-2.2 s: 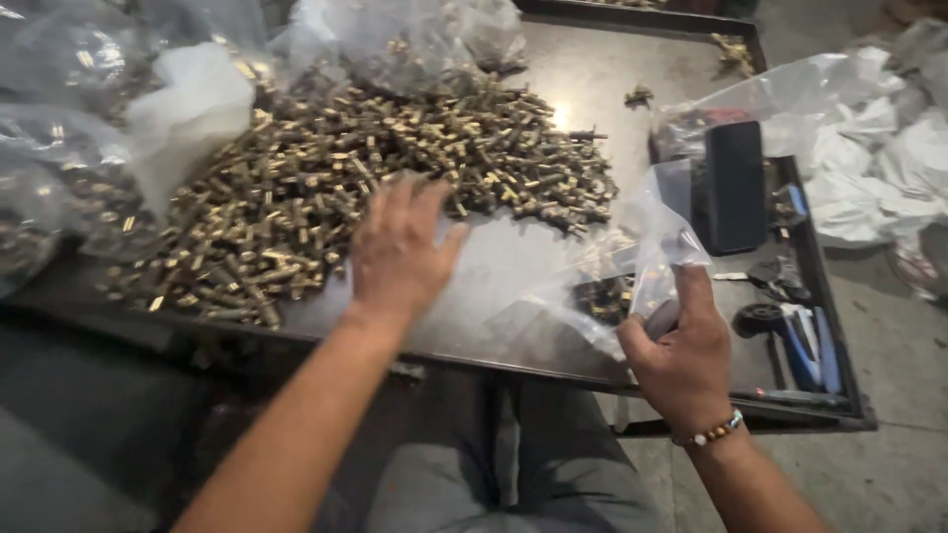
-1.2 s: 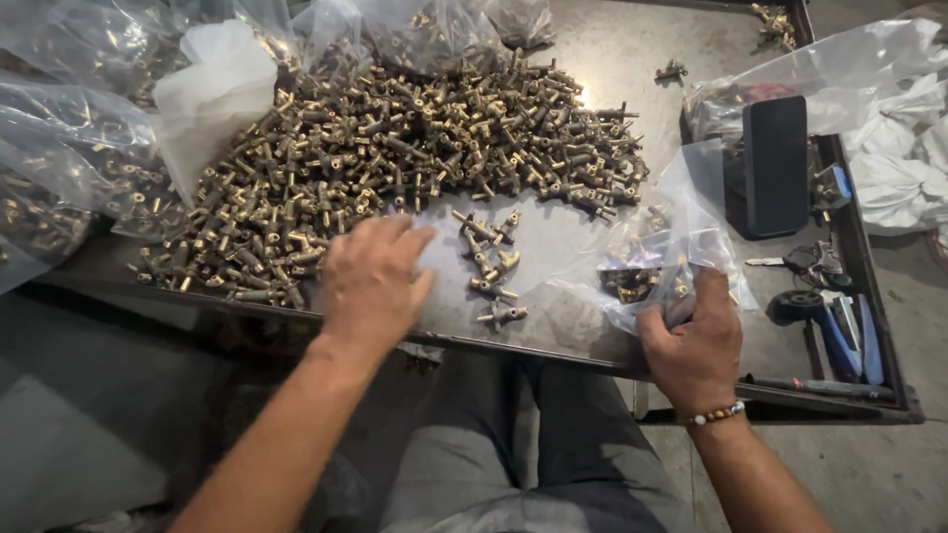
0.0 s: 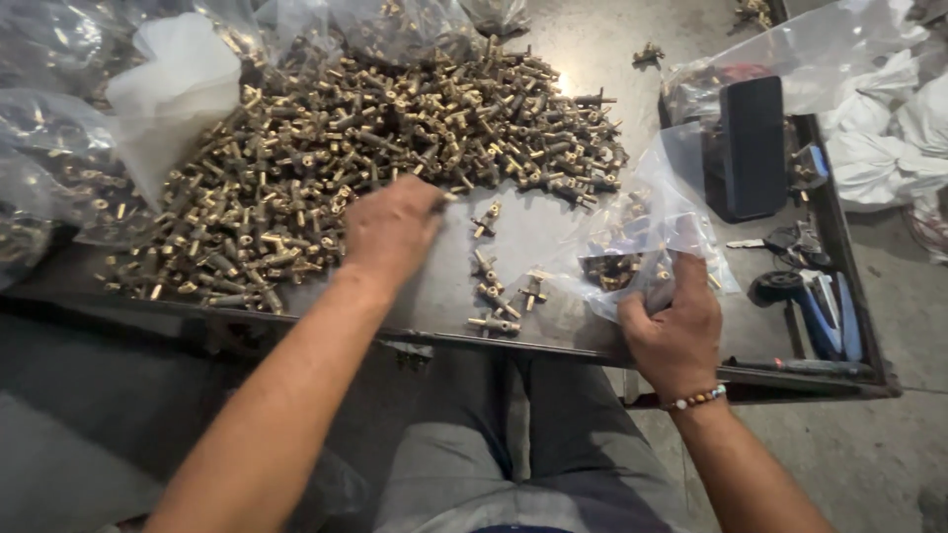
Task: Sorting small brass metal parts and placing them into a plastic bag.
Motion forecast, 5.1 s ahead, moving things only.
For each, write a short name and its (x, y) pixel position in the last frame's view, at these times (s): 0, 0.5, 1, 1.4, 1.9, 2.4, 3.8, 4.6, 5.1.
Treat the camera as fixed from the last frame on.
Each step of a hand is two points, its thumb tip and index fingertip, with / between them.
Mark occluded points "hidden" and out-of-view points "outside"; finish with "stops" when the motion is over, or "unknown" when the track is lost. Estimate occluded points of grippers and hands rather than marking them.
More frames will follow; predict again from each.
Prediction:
clear plastic bag: (647, 237) (648, 235) (647, 234) (645, 237) (646, 237) (674, 236) (645, 238) (646, 230) (648, 218)
handful of brass parts: (501, 287) (499, 286) (500, 293) (501, 296) (519, 302) (541, 296) (566, 317) (587, 290) (571, 265)
left hand: (449, 222)/(445, 201) (489, 230)/(496, 196) (489, 324)/(498, 237) (490, 326)/(498, 239) (509, 335)/(559, 280) (538, 328)/(560, 254) (592, 344)/(600, 297) (625, 303)/(611, 273) (605, 274)/(593, 248)
right hand: (635, 293)/(685, 221) (637, 293)/(688, 215) (635, 293)/(685, 216) (633, 292)/(680, 218) (632, 293)/(683, 217) (671, 279)/(726, 228) (632, 312)/(673, 233) (626, 309)/(675, 223) (635, 257)/(682, 197)

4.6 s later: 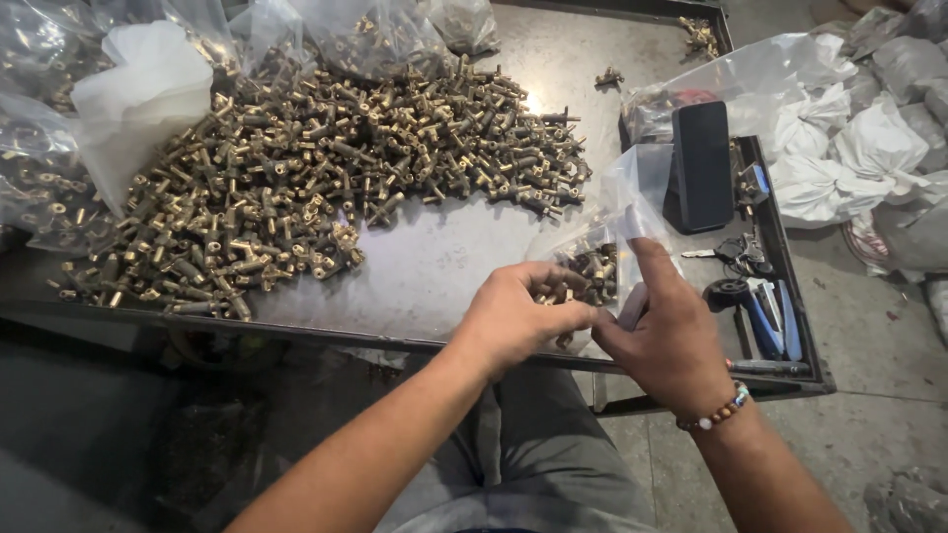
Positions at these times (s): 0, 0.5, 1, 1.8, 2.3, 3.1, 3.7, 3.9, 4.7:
clear plastic bag: (610, 244) (613, 233) (639, 234) (626, 250) (637, 256) (628, 257) (622, 260) stops
handful of brass parts: (557, 301) (542, 277) (567, 279) (563, 278) hidden hidden hidden hidden hidden
handful of brass parts: hidden hidden hidden hidden hidden (442, 322) (466, 315) (475, 306) (475, 306)
left hand: (592, 312)/(579, 285) (574, 286)/(563, 261) (589, 284)/(580, 287) (572, 280)/(595, 262) (406, 224)/(393, 166) (395, 290)/(400, 249) (455, 306)/(454, 256) (446, 301)/(445, 255) (461, 343)/(451, 306)
right hand: (594, 319)/(637, 237) (602, 270)/(643, 214) (591, 308)/(602, 236) (575, 309)/(603, 228) (644, 288)/(682, 238) (641, 288)/(692, 227) (635, 291)/(684, 227) stops

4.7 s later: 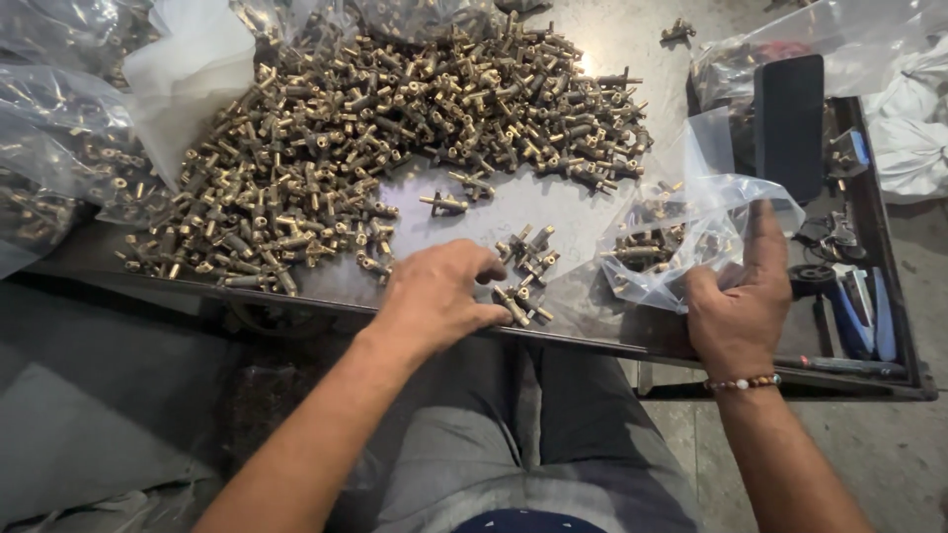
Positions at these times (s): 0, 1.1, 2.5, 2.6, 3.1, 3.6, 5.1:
clear plastic bag: (689, 234) (699, 234) (677, 217) (698, 190) (699, 203) (747, 159) (674, 208)
handful of brass parts: (521, 275) (530, 266) (584, 249) (654, 262) (680, 234) hidden hidden
left hand: (505, 314)/(497, 274) (513, 318)/(523, 215) (607, 269)/(600, 241) (689, 284)/(686, 256) (664, 236)/(747, 170) (683, 85)/(672, 83) (439, 304)/(433, 271)
right hand: (699, 265)/(760, 197) (704, 263)/(767, 198) (681, 260)/(724, 153) (660, 274)/(707, 153) (707, 256)/(750, 140) (796, 178)/(826, 90) (697, 272)/(740, 206)

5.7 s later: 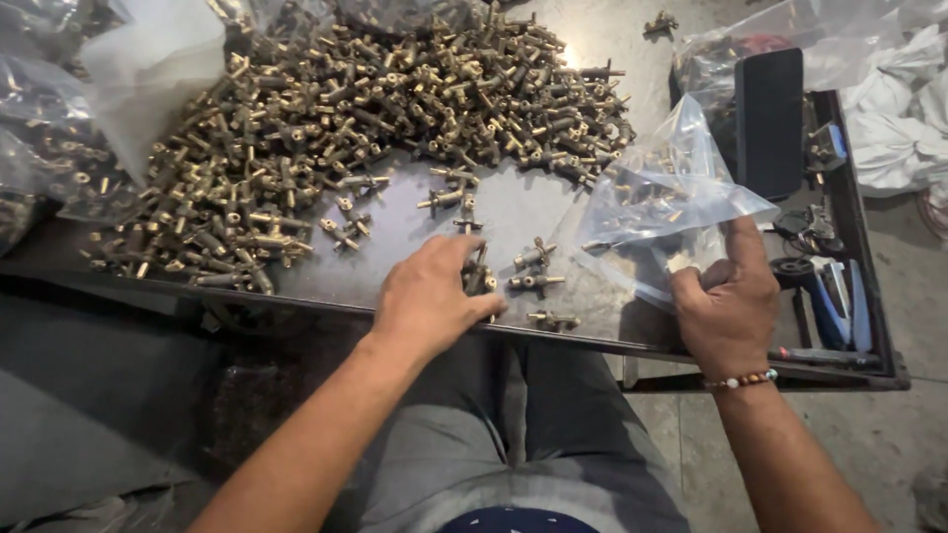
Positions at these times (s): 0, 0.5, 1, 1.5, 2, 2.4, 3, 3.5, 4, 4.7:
clear plastic bag: (664, 204) (667, 201) (671, 198) (670, 190) (722, 187) (668, 213) (663, 210) stops
handful of brass parts: (515, 281) (543, 273) (568, 271) (585, 223) hidden hidden hidden hidden hidden hidden
handful of brass parts: hidden hidden hidden hidden (457, 202) (458, 202) (462, 261) (453, 252) (475, 237) (509, 240)
left hand: (500, 302)/(477, 241) (576, 319)/(555, 230) (577, 314)/(574, 261) (602, 264)/(598, 230) (690, 175)/(692, 147) (480, 214)/(466, 145) (429, 296)/(412, 233) (440, 286)/(415, 228) (514, 235)/(467, 170) (522, 261)/(517, 225)
right hand: (683, 267)/(720, 203) (688, 266)/(731, 197) (694, 259)/(735, 188) (676, 237)/(723, 130) (727, 217)/(771, 136) (678, 273)/(729, 199) (676, 269)/(721, 201) (674, 270)/(715, 200) (678, 266)/(715, 200) (679, 263)/(738, 178)

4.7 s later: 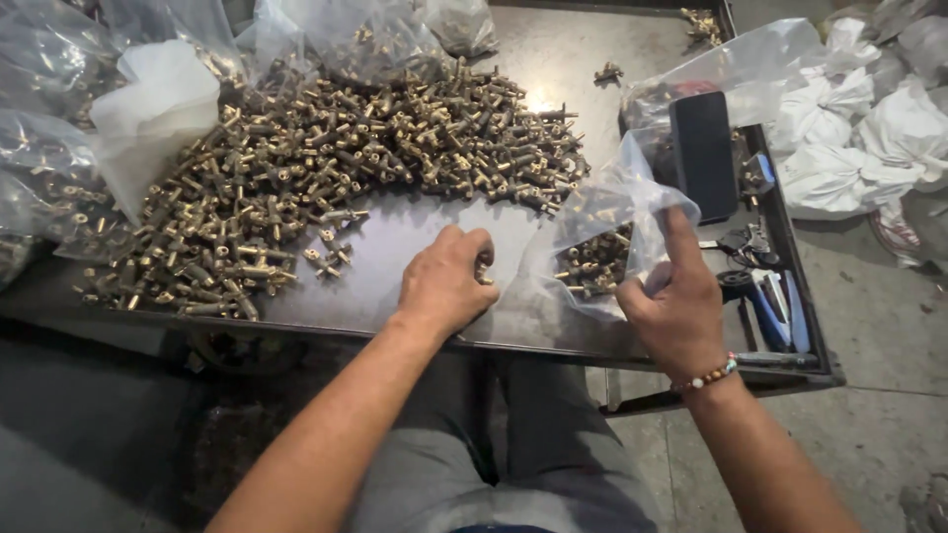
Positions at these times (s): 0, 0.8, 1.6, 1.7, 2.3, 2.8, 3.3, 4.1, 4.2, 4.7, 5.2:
clear plastic bag: (610, 234) (642, 216) (603, 230) (605, 235) (599, 239) (595, 237) (595, 238) (591, 238) (591, 235) (595, 234) (588, 228)
handful of brass parts: hidden hidden hidden hidden (436, 289) (436, 289) (436, 289) (424, 288) (429, 286) (438, 282) (449, 261)
left hand: (494, 288)/(487, 256) (620, 211)/(642, 185) (416, 214)/(384, 170) (365, 230)/(333, 183) (383, 256)/(375, 210) (309, 268)/(316, 245) (315, 279)/(314, 234) (392, 303)/(398, 258) (400, 286)/(404, 250) (477, 319)/(447, 239) (462, 270)/(457, 246)
right hand: (634, 283)/(677, 205) (652, 256)/(675, 170) (624, 276)/(651, 205) (623, 288)/(645, 215) (620, 289)/(640, 220) (619, 290)/(638, 220) (622, 288)/(641, 220) (617, 289)/(635, 220) (618, 289)/(635, 220) (620, 289)/(639, 216) (618, 259)/(638, 186)

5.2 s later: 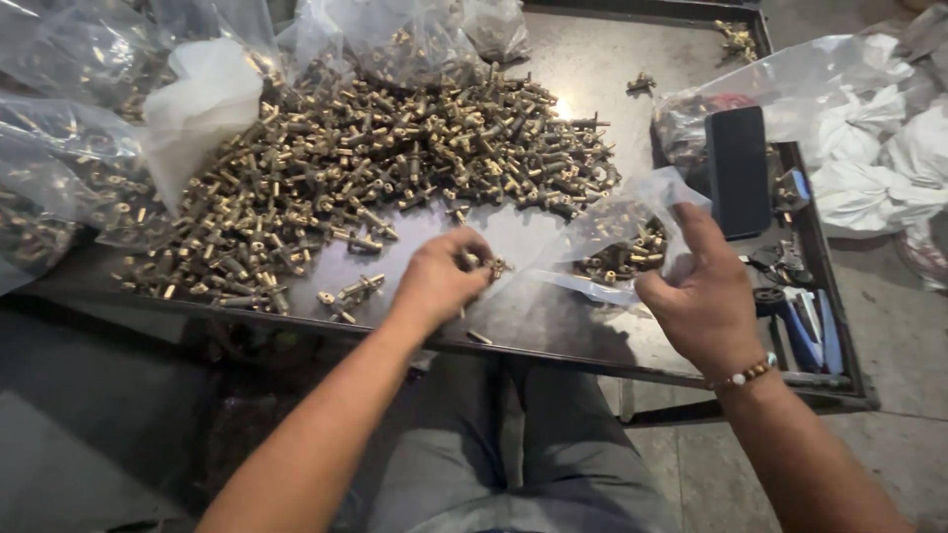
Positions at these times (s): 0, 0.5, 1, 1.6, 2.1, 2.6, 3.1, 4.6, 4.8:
clear plastic bag: (622, 240) (649, 228) (629, 236) (640, 227) (657, 204) (630, 254) (623, 258) stops
handful of brass parts: (480, 266) (643, 233) hidden hidden hidden hidden hidden hidden hidden
handful of brass parts: (350, 298) (350, 298) (350, 298) (350, 298) (350, 298) (360, 288) (368, 280) (492, 300) (492, 300)
left hand: (491, 276)/(488, 252) (675, 231)/(665, 219) (571, 325)/(583, 310) (619, 277)/(623, 251) (585, 171)/(559, 180) (385, 279)/(362, 228) (375, 297)/(357, 200) (451, 226)/(450, 207) (454, 233)/(453, 213)
right hand: (651, 272)/(675, 200) (630, 264)/(661, 172) (649, 270)/(681, 182) (646, 270)/(678, 179) (690, 214)/(714, 130) (652, 299)/(686, 228) (650, 308)/(681, 238) stops

